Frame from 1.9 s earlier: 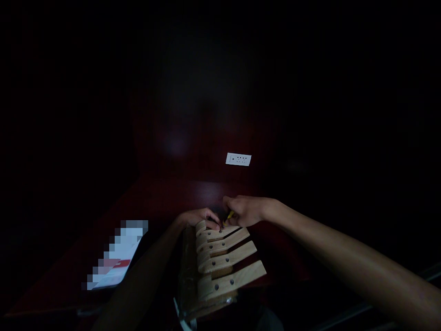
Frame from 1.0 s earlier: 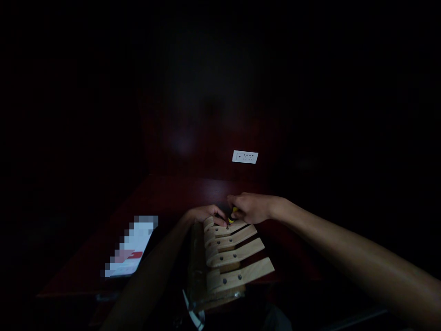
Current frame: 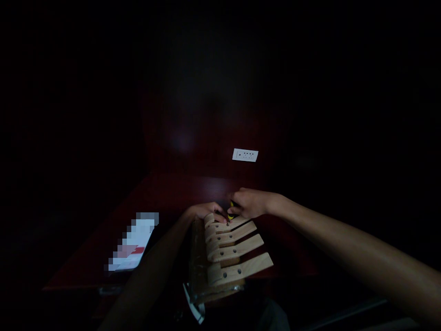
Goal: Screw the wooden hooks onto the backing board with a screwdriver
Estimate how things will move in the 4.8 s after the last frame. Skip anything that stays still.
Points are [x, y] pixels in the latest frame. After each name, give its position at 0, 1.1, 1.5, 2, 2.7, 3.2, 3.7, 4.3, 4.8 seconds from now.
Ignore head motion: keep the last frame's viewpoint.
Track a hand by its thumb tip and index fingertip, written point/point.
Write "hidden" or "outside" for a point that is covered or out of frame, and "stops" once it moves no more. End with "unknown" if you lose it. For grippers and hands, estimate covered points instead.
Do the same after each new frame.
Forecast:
right hand: [231, 213]/[234, 210] [231, 213]/[233, 209] [234, 214]/[230, 209] [231, 213]/[231, 210] [226, 211]/[233, 207] [227, 205]/[232, 205] [228, 208]/[234, 209] [235, 205]/[224, 202] [231, 209]/[224, 204]

